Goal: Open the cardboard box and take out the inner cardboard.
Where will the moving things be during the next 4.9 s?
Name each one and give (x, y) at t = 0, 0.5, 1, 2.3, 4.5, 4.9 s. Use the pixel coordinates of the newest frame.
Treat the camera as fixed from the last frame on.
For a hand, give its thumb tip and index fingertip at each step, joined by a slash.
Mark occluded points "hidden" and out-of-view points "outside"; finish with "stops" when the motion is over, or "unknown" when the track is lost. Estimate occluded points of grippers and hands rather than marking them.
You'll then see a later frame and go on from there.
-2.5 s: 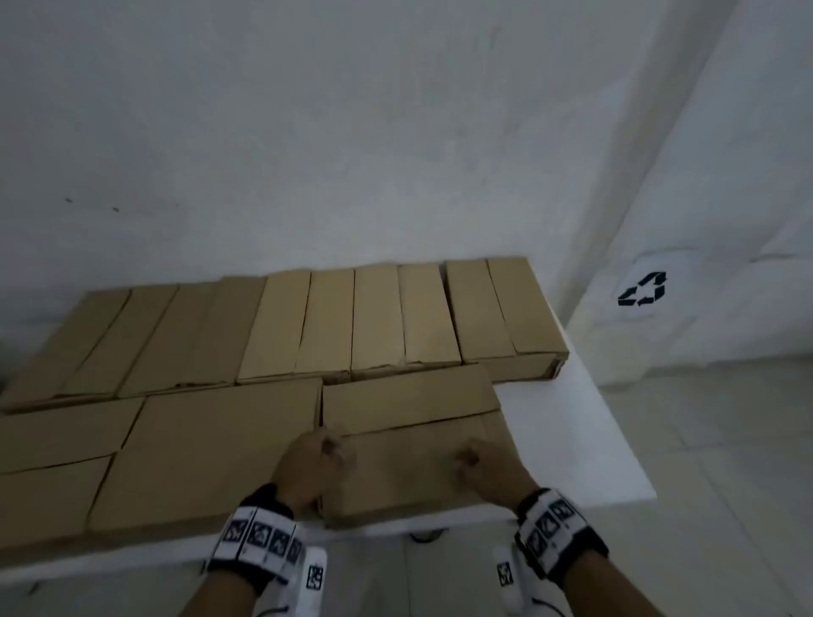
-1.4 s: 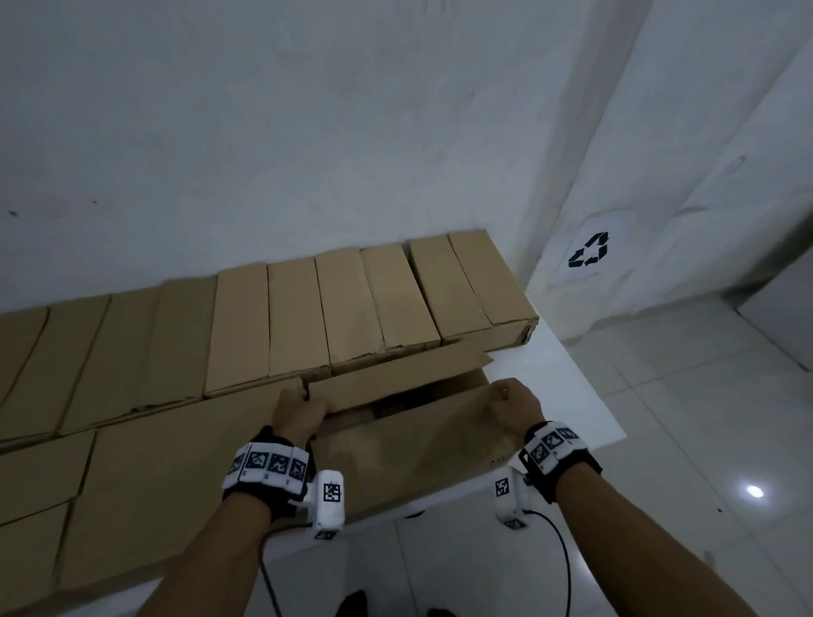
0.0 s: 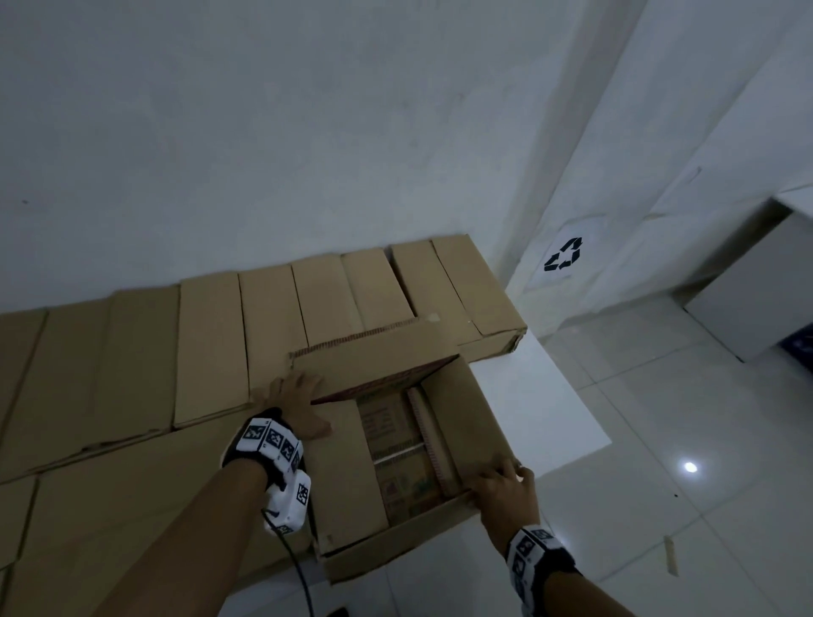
cardboard box with red trim: (400, 452) (412, 460) (421, 458) (473, 452) (500, 439) (477, 448)
left hand: (331, 429)/(319, 375) (390, 468)/(380, 461) (390, 460)/(377, 457) (393, 472)/(359, 446) (361, 374)/(378, 378) (353, 371)/(370, 380)
right hand: (501, 556)/(481, 530) (442, 470)/(444, 466) (470, 467)/(468, 457) (558, 435)/(564, 428) (371, 424)/(372, 420) (457, 439)/(457, 401)

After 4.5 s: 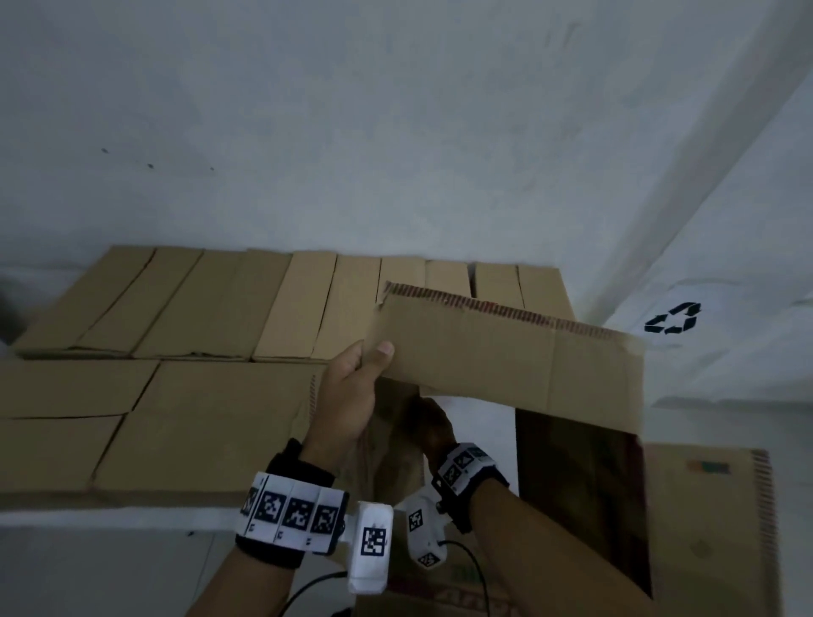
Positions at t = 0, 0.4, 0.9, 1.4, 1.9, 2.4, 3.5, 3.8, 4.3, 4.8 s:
cardboard box with red trim: (508, 458) (485, 460) (480, 456) (528, 449) (479, 481) (481, 491) (484, 480) (479, 483) (479, 486) (469, 508)
left hand: (388, 344)/(401, 352) (383, 340)/(395, 354) (377, 345)/(393, 358) (408, 341)/(424, 338) (358, 454)/(370, 445) (320, 542)/(365, 501) (395, 520)/(384, 436) (399, 528)/(388, 437) (399, 529)/(386, 438) (405, 483)/(392, 445)
right hand: (398, 407)/(403, 407) (475, 453)/(488, 419) (599, 453)/(623, 435) (756, 460)/(770, 446) (637, 505)/(628, 493) (576, 574)/(550, 533) (433, 542)/(418, 462) (503, 542)/(513, 454) (554, 539)/(591, 493) (482, 571)/(514, 601)

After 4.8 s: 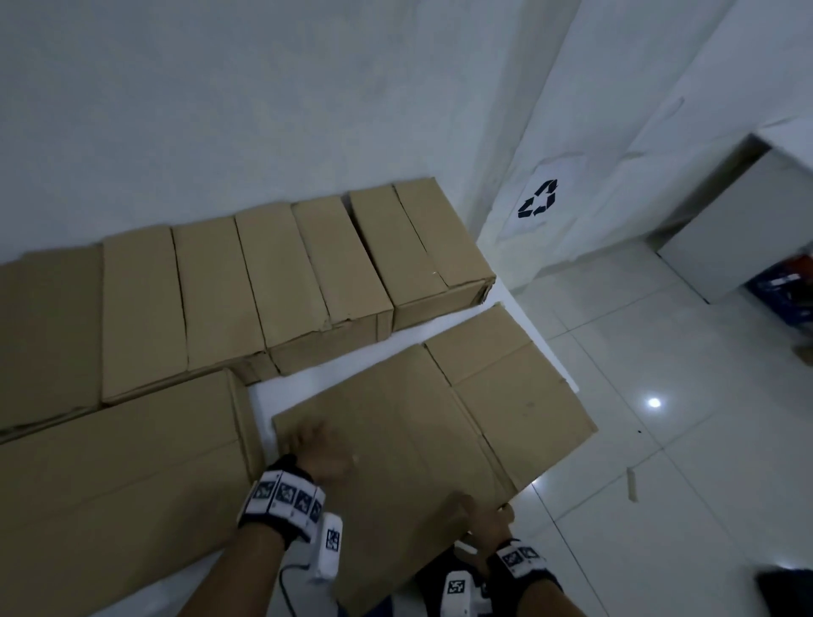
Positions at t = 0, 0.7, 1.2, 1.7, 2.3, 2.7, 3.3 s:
cardboard box with red trim: (426, 445) (421, 448) (502, 417) (607, 414) (674, 371) (675, 322) (566, 340)
left hand: (357, 454)/(328, 422) (343, 406)/(322, 389) (399, 417)/(394, 431) (537, 411)/(534, 426) (621, 344)/(634, 349) (623, 304)/(635, 299) (550, 352)/(555, 346)
right hand: (454, 493)/(486, 499) (463, 505)/(484, 498) (563, 486)/(572, 477) (684, 466)/(690, 455) (752, 383)/(750, 367) (743, 324)/(736, 314) (599, 327)/(593, 325)

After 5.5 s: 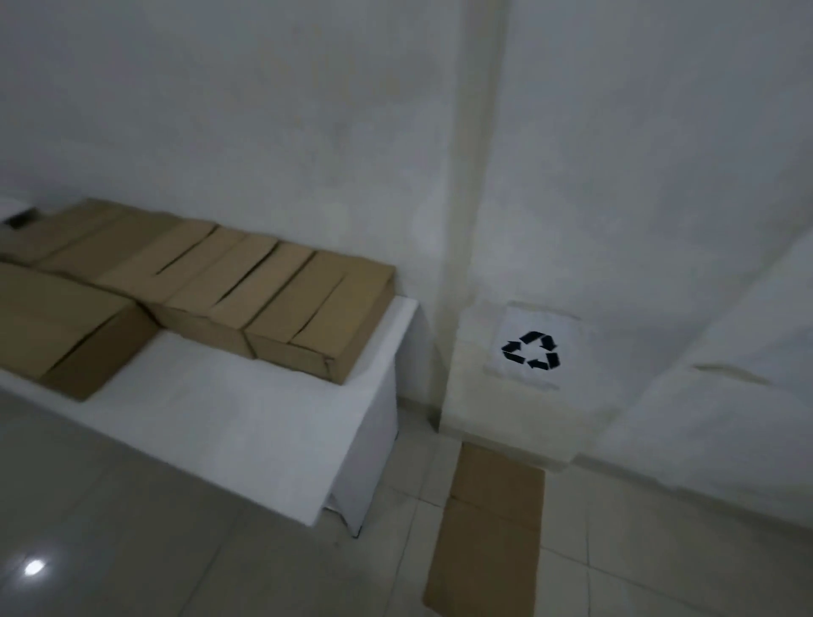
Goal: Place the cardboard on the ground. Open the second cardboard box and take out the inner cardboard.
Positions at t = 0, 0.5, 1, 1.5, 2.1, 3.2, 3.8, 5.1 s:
cardboard box with green trim: (321, 312) (321, 312) (321, 312) (335, 311) (335, 351) (350, 333) (360, 351) hidden

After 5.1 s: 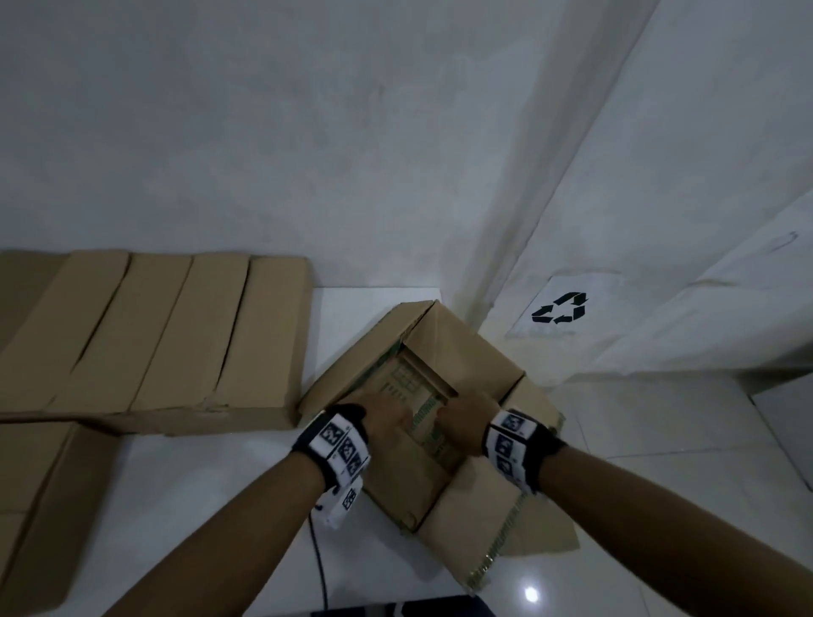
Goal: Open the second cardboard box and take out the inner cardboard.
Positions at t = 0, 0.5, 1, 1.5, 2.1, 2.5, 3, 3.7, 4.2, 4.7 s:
cardboard box with green trim: hidden hidden (436, 439) (434, 438) (439, 445) (453, 446) (441, 453) (455, 446) (457, 434) (493, 438)

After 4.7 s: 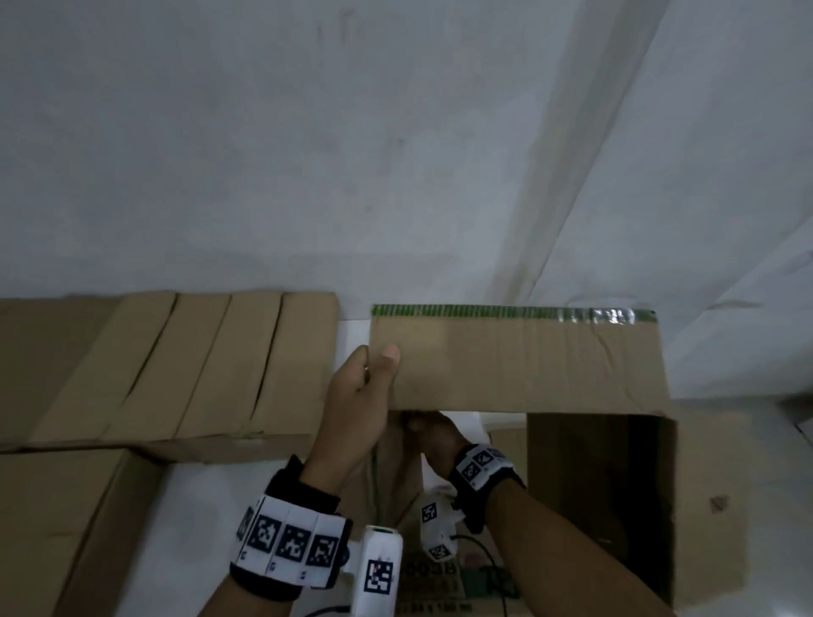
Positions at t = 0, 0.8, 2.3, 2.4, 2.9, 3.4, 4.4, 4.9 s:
cardboard box with green trim: (521, 458) (492, 458) (430, 543) (426, 551) (405, 559) (408, 544) (415, 542) (403, 553)
left hand: (391, 346)/(396, 379) (378, 348)/(381, 375) outside outside outside (339, 591)/(295, 507) (344, 595)/(299, 505) (341, 593)/(289, 519)
right hand: (411, 428)/(398, 426) (513, 446)/(516, 434) (505, 565)/(474, 540) (496, 568)/(460, 551) outside/(449, 569) (361, 551)/(362, 514) (484, 512)/(492, 478) (517, 576)/(524, 553)

